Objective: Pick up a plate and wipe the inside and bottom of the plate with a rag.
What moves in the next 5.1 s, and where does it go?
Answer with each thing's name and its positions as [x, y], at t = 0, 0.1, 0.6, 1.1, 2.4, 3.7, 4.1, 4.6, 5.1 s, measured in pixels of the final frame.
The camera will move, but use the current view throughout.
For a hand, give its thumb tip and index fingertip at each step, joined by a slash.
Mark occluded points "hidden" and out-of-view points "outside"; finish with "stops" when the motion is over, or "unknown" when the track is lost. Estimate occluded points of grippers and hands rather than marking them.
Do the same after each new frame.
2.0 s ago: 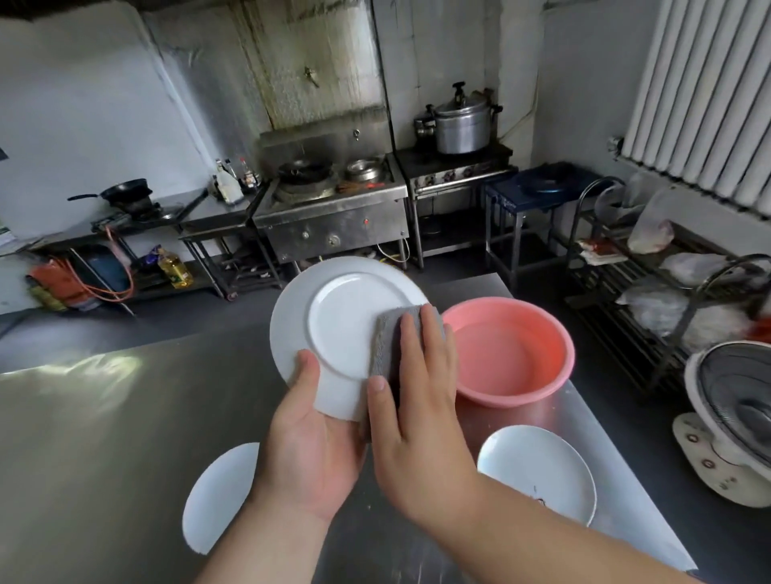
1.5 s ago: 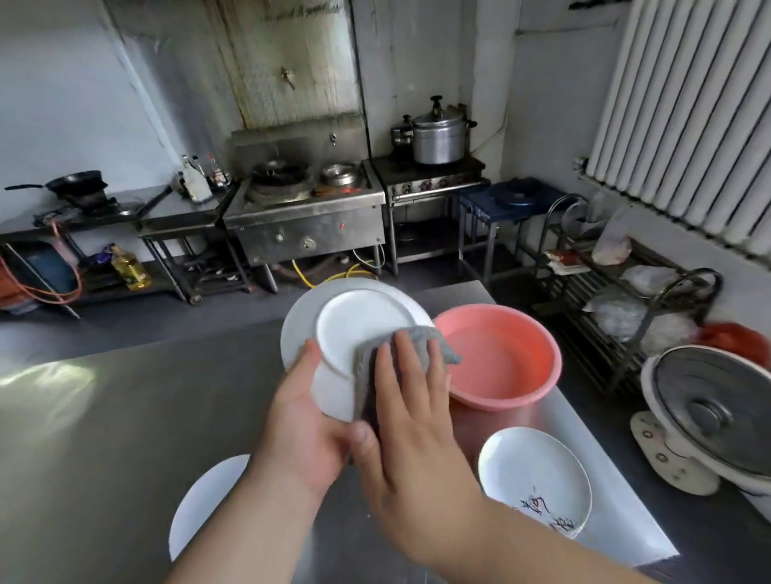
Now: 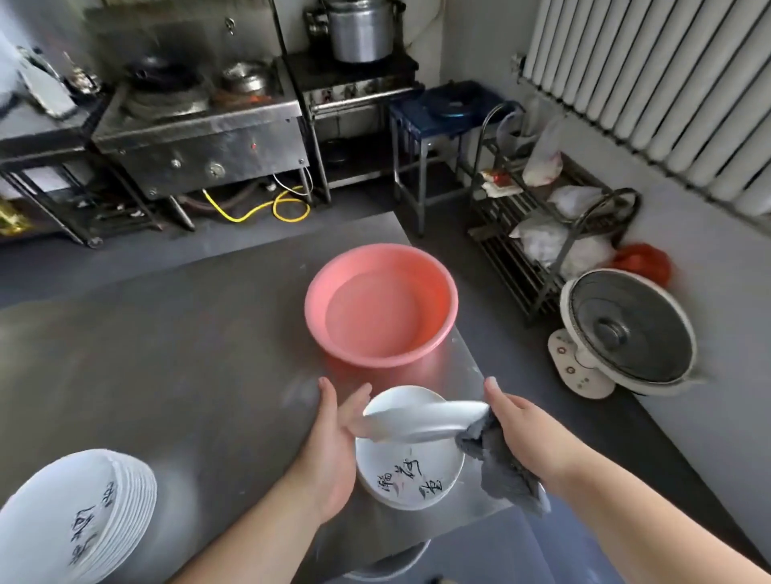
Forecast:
white plate with calligraphy: [418, 421] [419, 438] [409, 443] [412, 444] [391, 442] stops
white plate with calligraphy: [55, 520] [55, 520] [55, 520] [55, 520] [66, 518] [255, 496] [246, 501] [255, 497] [260, 494]
gray rag: [502, 461] [513, 482] [463, 443] [471, 435] [151, 518] [319, 556] [293, 456] [266, 471] [276, 490]
left hand: [336, 378]/[380, 384] [341, 382]/[375, 378] [372, 428]/[356, 400] [378, 433]/[370, 404] outside [221, 553]/[208, 499] [224, 554]/[209, 486] [228, 551]/[214, 488] [233, 550]/[211, 485]
right hand: [479, 385]/[468, 420] [471, 418]/[468, 419] [453, 436]/[453, 407] [454, 424]/[464, 408] [120, 481]/[138, 495] [300, 495]/[308, 515] [282, 452]/[287, 459] [243, 521]/[267, 457] [256, 557]/[269, 490]

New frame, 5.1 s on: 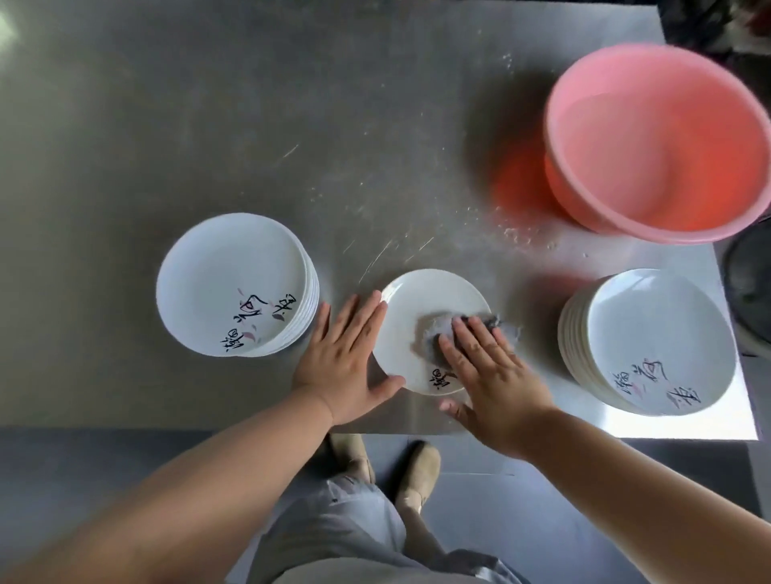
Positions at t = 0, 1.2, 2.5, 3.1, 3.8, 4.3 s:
white plate with calligraphy: [431, 331] [432, 334] [438, 333] [437, 338] [441, 326] [439, 317]
gray rag: [464, 337] [460, 289] [477, 360] [476, 366] [476, 296] [482, 294]
left hand: [397, 375]/[377, 304] [395, 374]/[379, 305] [397, 370]/[380, 304] [417, 385]/[380, 351] [400, 353]/[393, 298] [403, 349]/[388, 303]
right hand: [440, 396]/[447, 332] [414, 343]/[437, 283] [429, 413]/[455, 362] [431, 412]/[450, 357] [448, 336]/[460, 285] [450, 331]/[472, 282]

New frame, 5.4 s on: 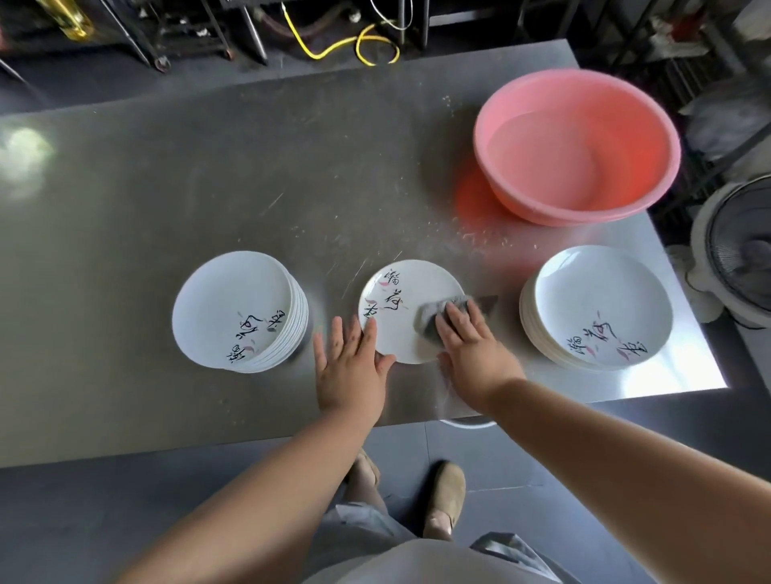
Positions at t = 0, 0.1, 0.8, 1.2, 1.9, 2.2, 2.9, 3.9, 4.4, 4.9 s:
white plate with calligraphy: [412, 311] [411, 312] [409, 306] [392, 234] [465, 114] [546, 169] [676, 141] [632, 9] outside outside
gray rag: [452, 317] [445, 339] [462, 335] [495, 266] [557, 64] [628, 72] outside hidden hidden hidden
left hand: [389, 352]/[369, 319] [391, 354]/[370, 322] [337, 264]/[373, 313] [336, 246]/[342, 218] [361, 128]/[384, 49] [452, 195]/[465, 105] [552, 136]/[591, 4] [439, 73]/outside unknown
right hand: [442, 354]/[439, 314] [454, 377]/[431, 338] [476, 274]/[468, 314] [518, 223]/[490, 214] [486, 230]/[543, 54] [513, 262]/[529, 23] outside unknown

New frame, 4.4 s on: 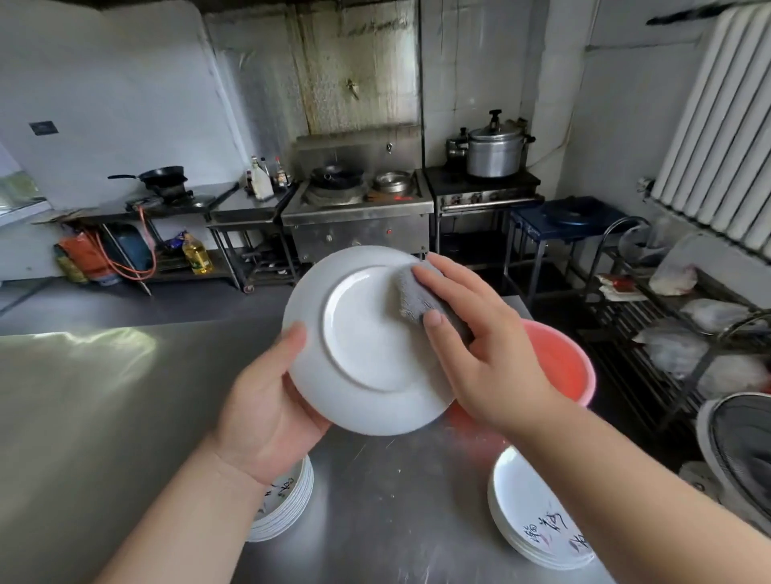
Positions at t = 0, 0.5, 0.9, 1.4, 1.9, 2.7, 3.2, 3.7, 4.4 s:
white plate with calligraphy: [376, 340] [361, 344] [362, 355] [371, 349] [394, 347] [361, 335] [405, 371] [529, 458] [589, 444]
gray rag: [428, 297] [407, 292] [408, 309] [427, 321] [427, 305] [391, 346] [442, 399] [618, 536] [681, 528]
left hand: [322, 326]/[352, 303] [310, 351]/[328, 311] [337, 356]/[362, 326] [349, 360]/[377, 329] [330, 323]/[373, 315] [335, 334]/[376, 329] [387, 365]/[429, 369] [483, 427]/[519, 435] [508, 414]/[503, 422]
right hand: [428, 309]/[421, 270] [403, 305]/[407, 254] [417, 312]/[410, 282] [408, 338]/[418, 288] [442, 309]/[436, 277] [341, 392]/[345, 330] [420, 410]/[455, 374] [623, 487]/[596, 490] [619, 440]/[624, 465]

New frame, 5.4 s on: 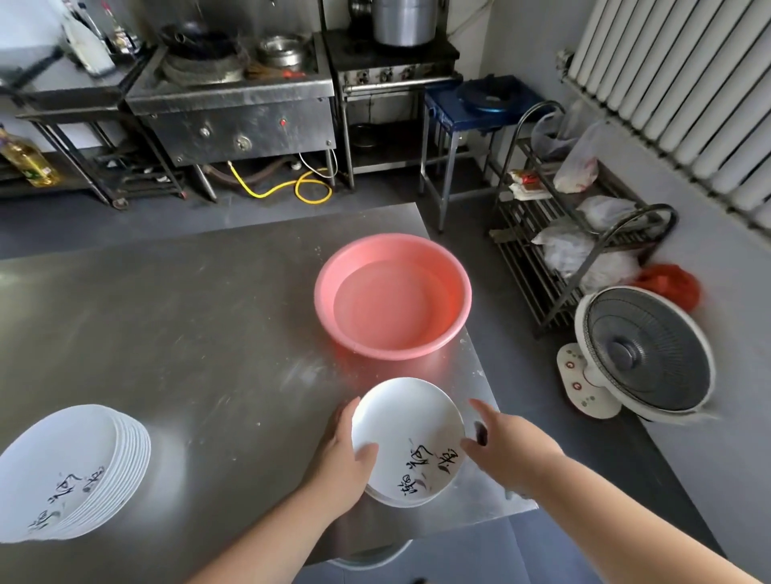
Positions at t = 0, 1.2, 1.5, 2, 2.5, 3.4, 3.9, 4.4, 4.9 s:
white plate with calligraphy: [55, 473] [55, 471] [56, 465] [138, 418] [229, 466] [248, 477] stops
gray rag: [488, 446] [128, 429] [129, 429] [208, 467] [289, 496] [272, 457] [261, 475] [271, 477] [252, 420]
left hand: [369, 445]/[356, 397] outside outside [95, 433]/[68, 435] [188, 509]/[178, 478] [208, 518]/[199, 464] stops
right hand: [463, 435]/[468, 401] [115, 434]/[137, 433] [124, 432]/[137, 437] [201, 418]/[202, 432] [284, 466]/[290, 483] [243, 506]/[264, 455] [220, 558]/[241, 485] [242, 559]/[258, 491] [227, 489]/[242, 428]

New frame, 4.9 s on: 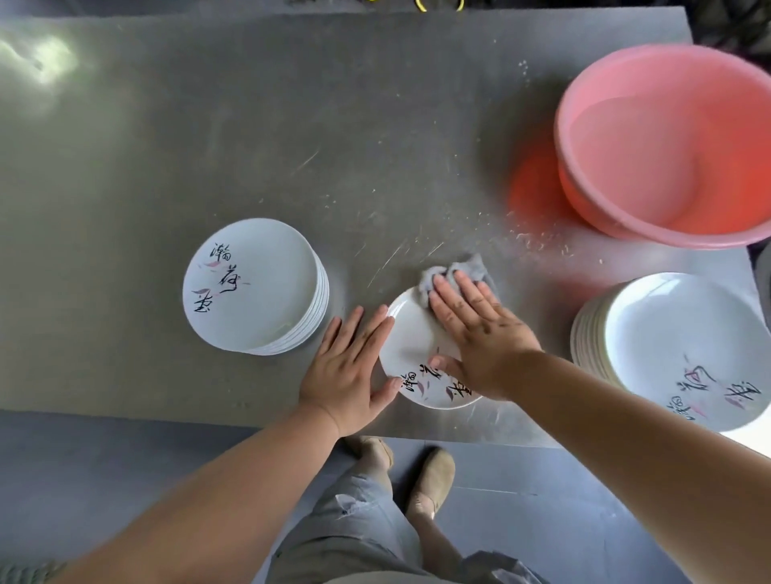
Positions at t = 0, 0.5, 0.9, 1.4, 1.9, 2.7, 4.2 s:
white plate with calligraphy: [438, 346] [439, 345] [440, 346] [442, 347] [443, 344] [446, 336] [434, 328]
gray rag: [455, 283] [492, 318] [493, 334] [491, 362] [482, 379] [486, 309] [478, 332]
left hand: [393, 375]/[386, 318] [395, 374]/[386, 318] [394, 376]/[385, 320] [396, 376]/[387, 320] [398, 376]/[386, 320] [408, 370]/[397, 312] [429, 380]/[403, 337]
right hand: [427, 353]/[435, 289] [447, 383]/[472, 320] [449, 399]/[477, 336] [450, 414]/[476, 360] [436, 434]/[460, 379] [457, 357]/[475, 303] [442, 388]/[463, 330]

